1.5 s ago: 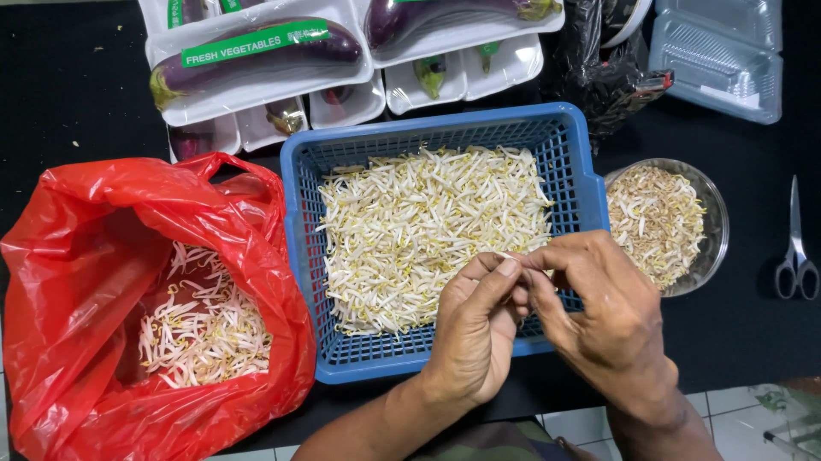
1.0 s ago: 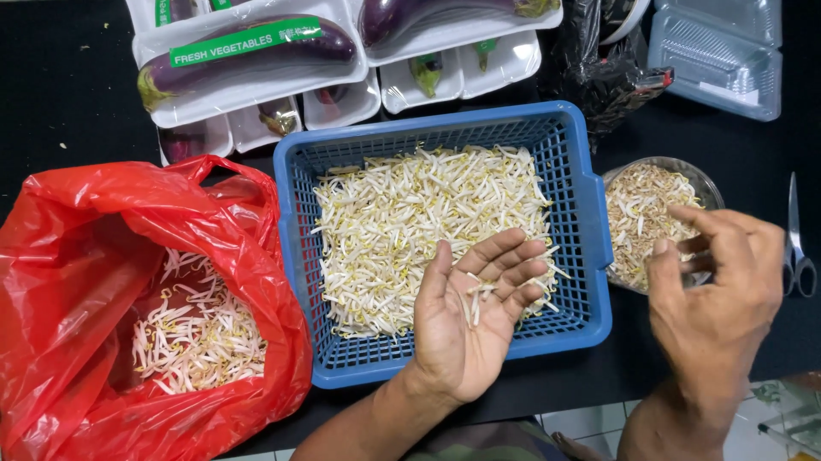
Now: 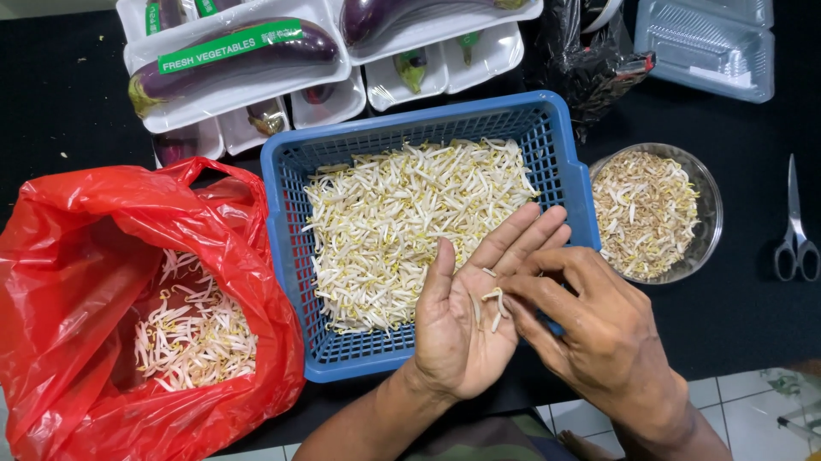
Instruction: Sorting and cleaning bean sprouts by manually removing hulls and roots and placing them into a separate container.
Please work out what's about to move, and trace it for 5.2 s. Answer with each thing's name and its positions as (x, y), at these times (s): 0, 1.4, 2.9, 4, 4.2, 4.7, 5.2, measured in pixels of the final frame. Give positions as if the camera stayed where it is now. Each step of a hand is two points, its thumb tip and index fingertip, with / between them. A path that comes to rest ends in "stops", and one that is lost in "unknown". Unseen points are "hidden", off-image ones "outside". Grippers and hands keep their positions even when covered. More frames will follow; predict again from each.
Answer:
small handful of bean sprouts: (490, 305) (511, 295) (476, 294) (513, 269) (513, 269) (535, 280) (519, 278)
left hand: (446, 235)/(537, 209) (450, 223)/(549, 196) (416, 230)/(518, 203) (512, 275)/(510, 267) (513, 274)/(513, 274) (525, 273)/(523, 285) (523, 276)/(511, 279)
right hand: (507, 297)/(507, 281) (570, 288)/(572, 277) (658, 241)/(667, 206) (527, 278)/(535, 275) (524, 281)/(530, 280) (547, 281)/(540, 284) (534, 279)/(535, 268)

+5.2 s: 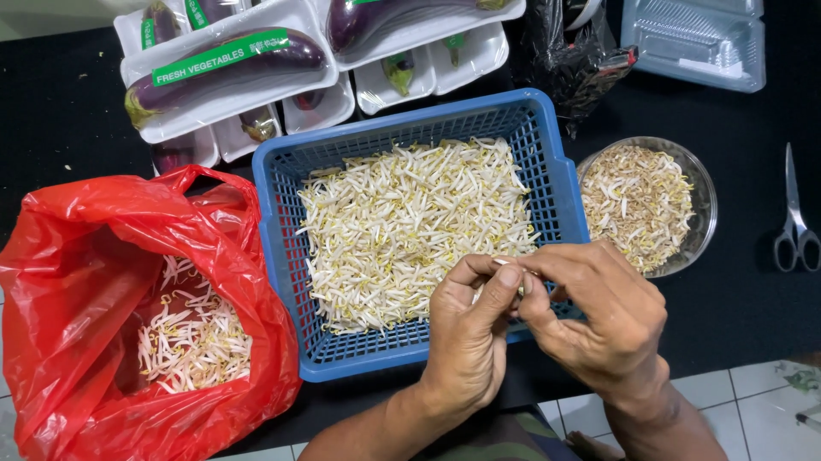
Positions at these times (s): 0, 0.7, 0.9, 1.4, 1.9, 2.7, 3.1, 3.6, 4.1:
small handful of bean sprouts: (508, 274) (479, 291) (486, 293) (480, 296) (473, 287) hidden hidden hidden hidden
left hand: (513, 273)/(503, 276) (403, 230)/(514, 204) (402, 228)/(526, 201) (391, 247)/(513, 197) (429, 238)/(500, 220) (716, 296)/(700, 259) (601, 275)/(596, 267) (703, 246)/(697, 246) (782, 196)/(785, 190)
right hand: (521, 274)/(522, 263) (664, 219)/(657, 200) (565, 284)/(566, 271) (458, 319)/(478, 299) (537, 279)/(544, 239) (675, 276)/(689, 261) (618, 257)/(626, 254) (725, 240)/(714, 251) (740, 300)/(709, 209)

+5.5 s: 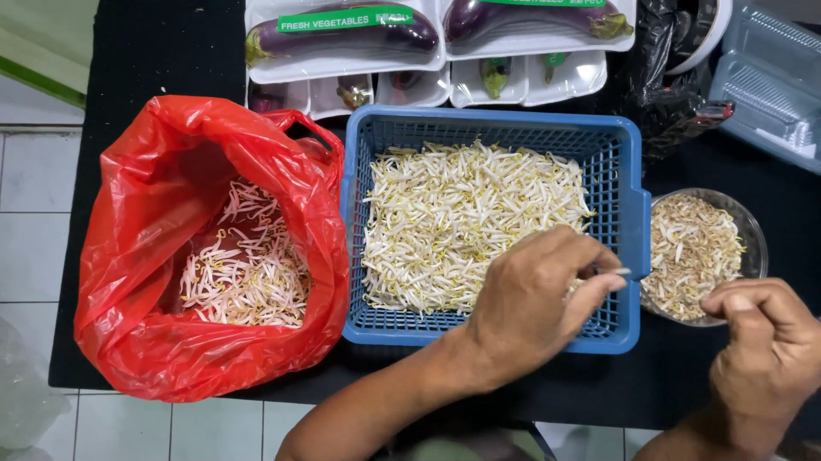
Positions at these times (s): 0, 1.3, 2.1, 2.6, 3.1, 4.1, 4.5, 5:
red plastic bag: (212, 250) (212, 250) (240, 232) (202, 217) (233, 280) (138, 283) (204, 271) (220, 263)
left hand: (619, 282)/(604, 274) (233, 266)/(262, 217) (281, 283)/(263, 224) (192, 331)/(187, 326) (184, 341)/(110, 292) (43, 395)/outside (25, 359)/outside (220, 294)/(226, 243)

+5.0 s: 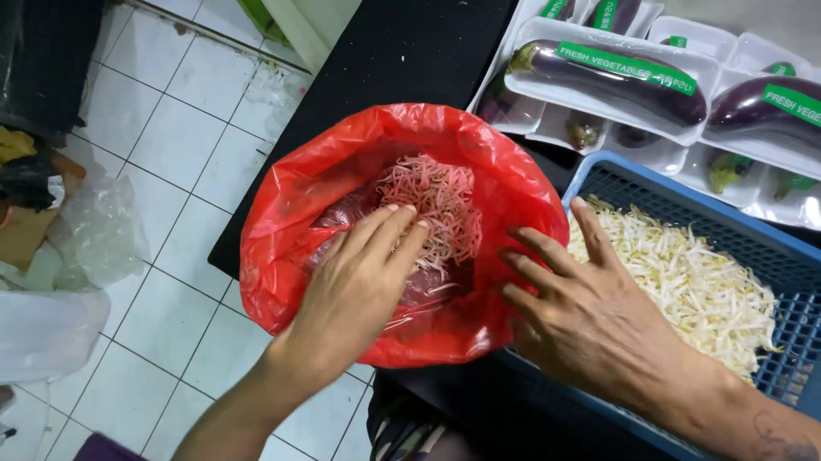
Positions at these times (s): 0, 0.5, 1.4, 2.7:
red plastic bag: (404, 236) (388, 227) (407, 243) (411, 239)
left hand: (389, 261)/(421, 222) (364, 204)/(306, 134) (387, 296)/(312, 245) (432, 244)/(406, 168)
right hand: (515, 320)/(508, 294) (450, 202)/(523, 119) (459, 182)/(459, 129) (467, 162)/(468, 159)

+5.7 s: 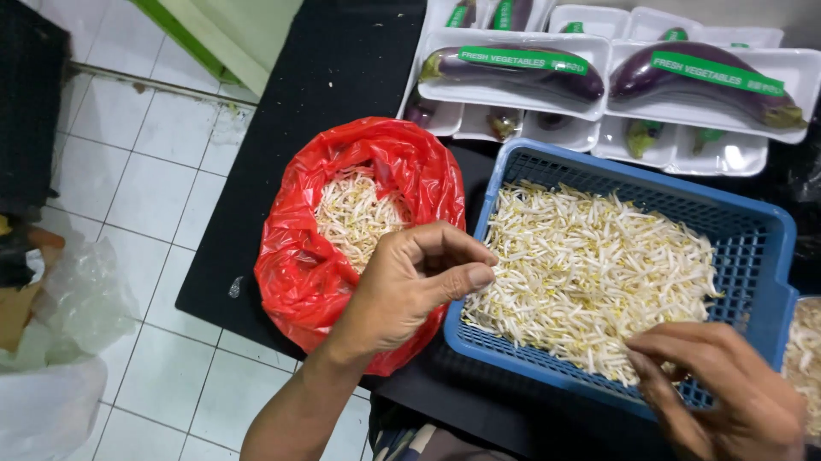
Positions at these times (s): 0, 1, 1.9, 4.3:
single bean sprout: hidden (583, 315) (590, 291) hidden
left hand: (492, 276)/(494, 264) (595, 308)/(594, 299) (590, 295)/(602, 282) (391, 200)/(389, 191)
right hand: (638, 364)/(639, 342) (779, 341)/(762, 355) (625, 324)/(620, 308) (709, 332)/(708, 311)

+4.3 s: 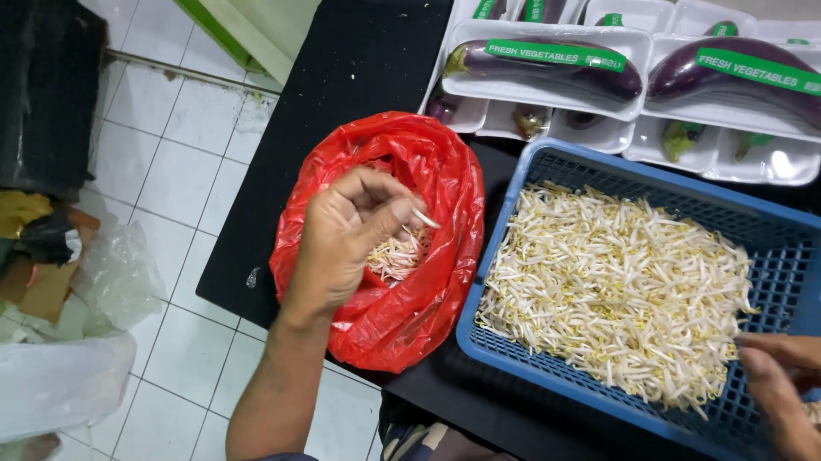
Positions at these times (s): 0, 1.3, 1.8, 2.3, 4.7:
left hand: (412, 204)/(410, 195) (363, 173)/(384, 159) (359, 165)/(364, 171) (395, 215)/(392, 209) (413, 209)/(421, 200)

